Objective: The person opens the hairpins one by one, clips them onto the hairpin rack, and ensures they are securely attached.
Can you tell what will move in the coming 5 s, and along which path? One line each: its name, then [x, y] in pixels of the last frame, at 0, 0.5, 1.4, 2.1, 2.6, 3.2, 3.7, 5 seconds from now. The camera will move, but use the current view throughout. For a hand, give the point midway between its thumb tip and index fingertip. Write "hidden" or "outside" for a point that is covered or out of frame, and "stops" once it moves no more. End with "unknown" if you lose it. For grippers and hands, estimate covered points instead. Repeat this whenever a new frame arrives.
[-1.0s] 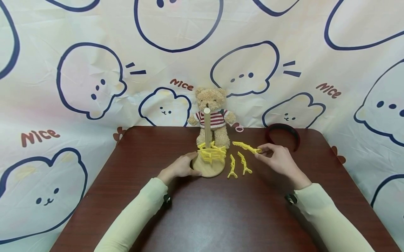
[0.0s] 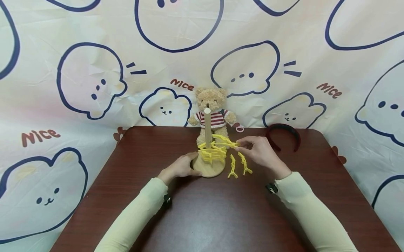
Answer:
yellow alligator hair clip: [225, 141] [218, 140] [213, 141] stops
right hand: [232, 147] [225, 146] [220, 145] [220, 144] [220, 144] [224, 146] [236, 155] [245, 169]

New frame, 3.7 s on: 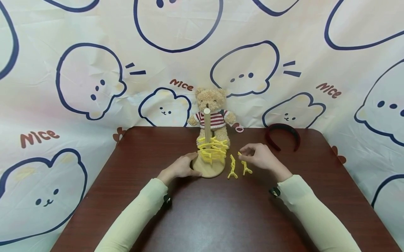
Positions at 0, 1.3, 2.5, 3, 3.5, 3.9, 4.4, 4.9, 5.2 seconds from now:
yellow alligator hair clip: [244, 164] [243, 160] [245, 158] [246, 150] [240, 142] [237, 138] [230, 136] [222, 136] [217, 136]
right hand: [236, 155] [245, 169] [250, 163] [250, 155] [246, 146] [243, 143] [237, 142] [228, 141] [223, 140]

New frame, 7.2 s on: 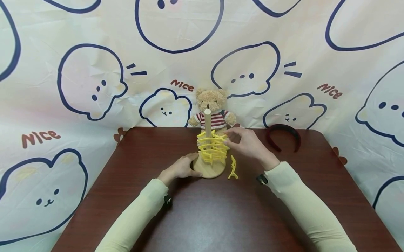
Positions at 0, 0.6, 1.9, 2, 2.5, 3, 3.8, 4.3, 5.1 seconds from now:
yellow alligator hair clip: [234, 167] [234, 167] [234, 165] [234, 165] [234, 164] [234, 163] [240, 156] [242, 142] [238, 130]
right hand: [220, 138] [228, 147] [234, 173] [235, 172] [235, 175] [237, 174] [244, 160] [246, 147] [245, 138]

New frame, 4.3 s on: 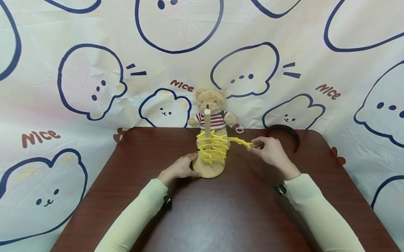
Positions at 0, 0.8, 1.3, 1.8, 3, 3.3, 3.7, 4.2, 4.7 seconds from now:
yellow alligator hair clip: [241, 142] [238, 130] [229, 130] [221, 130] [214, 130] [214, 130] [215, 130] [215, 130] hidden
right hand: [246, 147] [245, 138] [236, 137] [227, 135] [221, 133] stops

